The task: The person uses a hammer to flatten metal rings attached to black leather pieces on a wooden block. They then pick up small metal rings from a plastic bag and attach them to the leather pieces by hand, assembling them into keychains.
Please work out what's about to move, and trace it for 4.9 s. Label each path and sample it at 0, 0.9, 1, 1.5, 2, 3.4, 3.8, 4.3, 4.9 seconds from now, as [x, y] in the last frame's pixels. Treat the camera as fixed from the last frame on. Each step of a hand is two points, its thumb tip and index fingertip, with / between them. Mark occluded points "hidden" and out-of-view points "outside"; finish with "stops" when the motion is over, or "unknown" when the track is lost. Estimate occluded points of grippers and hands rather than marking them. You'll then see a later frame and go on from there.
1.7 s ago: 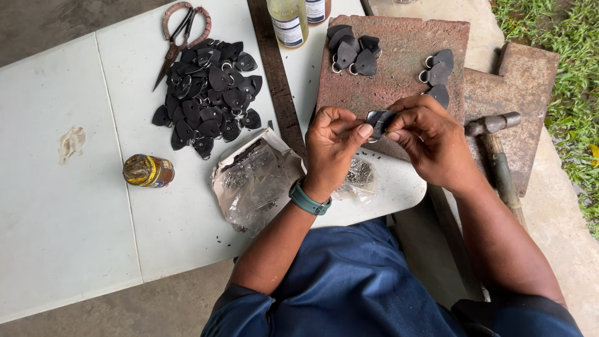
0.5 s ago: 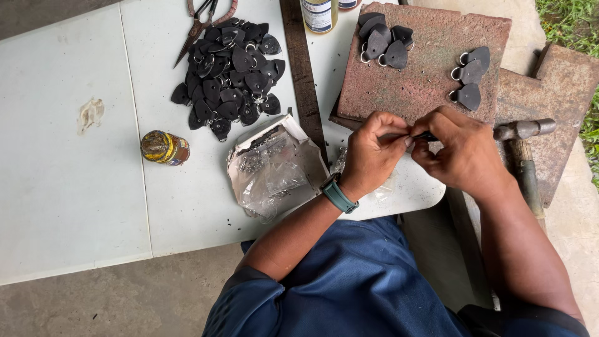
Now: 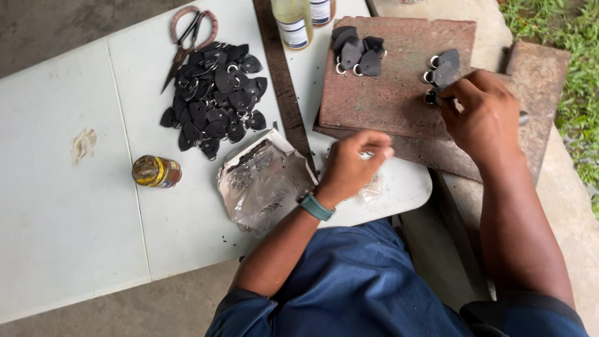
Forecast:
black leather keychain with ring: [443, 95] [440, 72] stops
black leather keychain with ring: [370, 64] [370, 86] [368, 94] [351, 134] [353, 131] [388, 141] [448, 90] [439, 90] [438, 93]
black leather keychain with ring: [350, 55] [350, 55] [350, 55] [350, 55] [350, 55] [350, 55] [350, 55] [355, 57] [348, 85]
left hand: [390, 148]/[388, 136] [366, 84]/[367, 78] [360, 94]/[358, 89] [341, 137]/[346, 134] [336, 138]/[342, 135] [368, 143]/[372, 142] [353, 76]/[342, 65] [359, 77]/[346, 63] [344, 94]/[341, 91]
right hand: [445, 100]/[445, 97] [407, 137]/[409, 133] [383, 164]/[381, 161] [357, 173]/[358, 166] [371, 155]/[368, 147] [381, 149]/[380, 138] [456, 92]/[451, 89] [439, 106]/[442, 99] [374, 169]/[362, 165]

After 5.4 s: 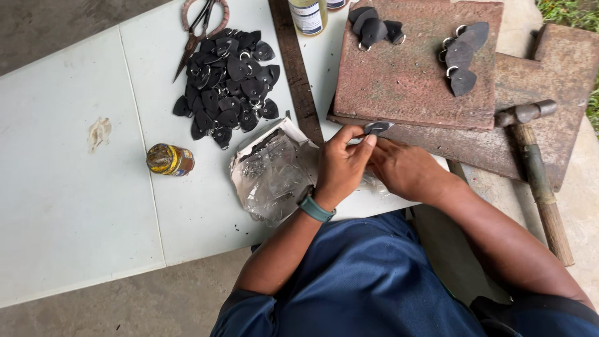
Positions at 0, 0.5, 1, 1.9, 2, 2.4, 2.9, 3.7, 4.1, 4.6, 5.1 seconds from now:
black leather keychain with ring: [377, 127] [371, 115] [368, 120] [382, 123] [382, 123] [390, 128] [449, 87] [484, 67] stops
black leather keychain with ring: [373, 31] [373, 31] [373, 31] [373, 31] [373, 31] [373, 31] [373, 31] [373, 31] [373, 31] [373, 31] [386, 24]
left hand: [375, 138]/[372, 136] [369, 128]/[369, 126] [361, 129]/[363, 129] [376, 135]/[377, 134] [378, 136]/[380, 134] [383, 142]/[381, 143] [393, 148]/[389, 129] [354, 160]/[357, 153] [336, 159]/[333, 154] [355, 139]/[349, 138] [392, 39]/[387, 19]
right hand: [373, 168]/[373, 154] [386, 164]/[378, 154] [389, 143]/[389, 136] [388, 138]/[388, 134] [387, 137]/[388, 134] [394, 141]/[401, 120] [453, 94]/[454, 89] [397, 170]/[390, 163] [377, 169]/[378, 161] [382, 166]/[372, 158] [387, 160]/[390, 154]

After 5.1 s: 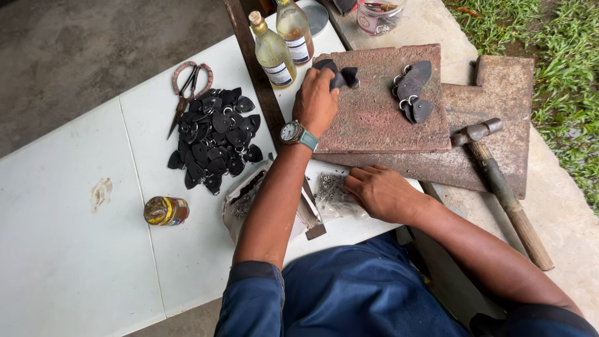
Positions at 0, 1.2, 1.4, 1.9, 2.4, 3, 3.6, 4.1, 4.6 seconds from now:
black leather keychain with ring: [333, 79] [362, 153] [367, 158] [382, 152] [412, 107] [392, 89] stops
black leather keychain with ring: [350, 76] [350, 76] [350, 76] [350, 76] [346, 75] [334, 130] [325, 157] stops
left hand: [341, 90]/[333, 75] [351, 160]/[358, 155] [353, 164]/[358, 159] [363, 155]/[364, 154] [364, 90]/[360, 84] [326, 135]/[328, 129] [321, 166]/[315, 145] [316, 162]/[313, 147] [317, 164]/[313, 150]
right hand: [352, 195]/[355, 189] [362, 168]/[367, 160] [360, 168]/[371, 148] [373, 160]/[372, 150] [421, 119]/[412, 96] [393, 139]/[387, 132] [346, 194]/[345, 190] [345, 197]/[348, 187] [350, 183]/[345, 179]

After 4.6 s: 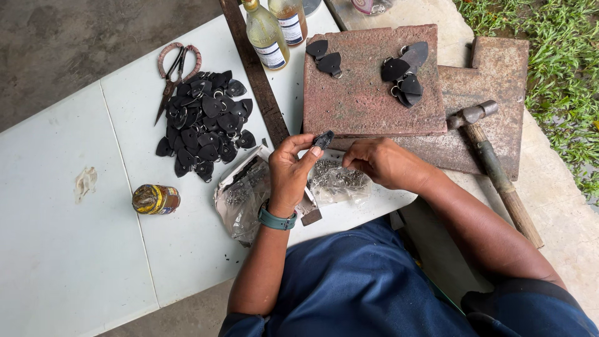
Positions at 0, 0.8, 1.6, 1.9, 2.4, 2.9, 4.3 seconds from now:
black leather keychain with ring: [323, 140] [346, 147] [359, 147] [395, 106] [402, 95] [403, 81] [403, 81]
black leather keychain with ring: [329, 64] [329, 64] [329, 64] [329, 64] [346, 91] [331, 125] [312, 141]
left hand: [318, 150]/[314, 136] [345, 159]/[333, 137] [348, 157]/[336, 135] [366, 114]/[353, 94] [348, 107]/[343, 104] [329, 140]/[324, 131] [302, 152]/[305, 145]
right hand: [351, 168]/[347, 164] [350, 157]/[351, 150] [357, 159]/[353, 147] [396, 117]/[394, 105] [409, 102]/[403, 81] [342, 182]/[341, 181] [346, 188]/[349, 174]

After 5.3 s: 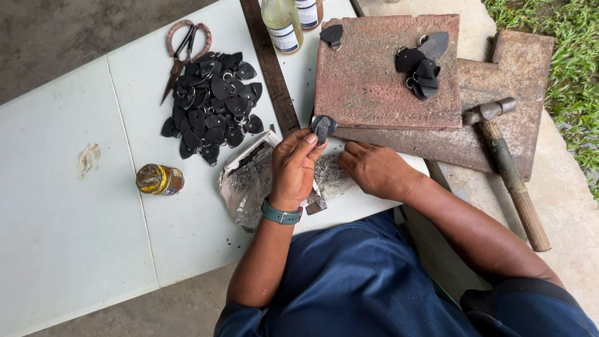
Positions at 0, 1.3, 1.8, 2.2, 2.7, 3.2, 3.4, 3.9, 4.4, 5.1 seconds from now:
black leather keychain with ring: [323, 127] [327, 131] [332, 135] [327, 131] [342, 146] [339, 146] [345, 149] [358, 153] [413, 88] [413, 55]
black leather keychain with ring: [331, 35] [331, 35] [331, 35] [331, 35] [331, 35] [331, 35] [331, 35] [331, 35] [331, 35] [360, 82]
left hand: [311, 136]/[314, 130] [316, 140]/[318, 135] [321, 145]/[322, 139] [319, 142]/[319, 135] [335, 153]/[334, 147] [331, 155]/[330, 149] [337, 158]/[337, 150] [345, 164]/[344, 157] [365, 86]/[355, 68] [357, 98]/[356, 90]
right hand: [347, 169]/[350, 164] [349, 178]/[346, 173] [353, 158]/[351, 154] [358, 166]/[352, 160] [359, 172]/[340, 167] [353, 161]/[352, 155] [352, 162]/[351, 154] [356, 165]/[360, 134] [416, 94]/[412, 90] [388, 113]/[386, 107]

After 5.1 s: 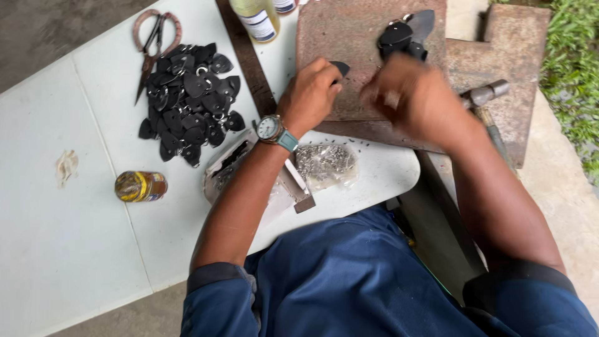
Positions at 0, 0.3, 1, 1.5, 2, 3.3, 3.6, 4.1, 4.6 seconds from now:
black leather keychain with ring: [339, 69] [322, 80] [315, 139] [319, 147] [340, 154] [368, 59] stops
small clear plastic bag of metal rivets: [327, 165] [327, 165] [327, 165] [327, 165] [327, 165] [321, 170] [318, 167] [237, 162] [224, 191]
left hand: [337, 86]/[335, 78] [322, 92]/[318, 79] [301, 151]/[306, 141] [315, 163]/[315, 151] [325, 164]/[328, 156] [298, 169]/[301, 174] [304, 164]/[303, 163] [228, 169]/[225, 168] [213, 196]/[210, 193]
right hand: [368, 104]/[366, 97] [341, 171]/[335, 170] [329, 149]/[331, 146] [329, 157]/[332, 152] [339, 163]/[337, 153] [342, 176]/[339, 156] [344, 162]/[339, 144] [271, 144]/[262, 130] [250, 182]/[240, 171]

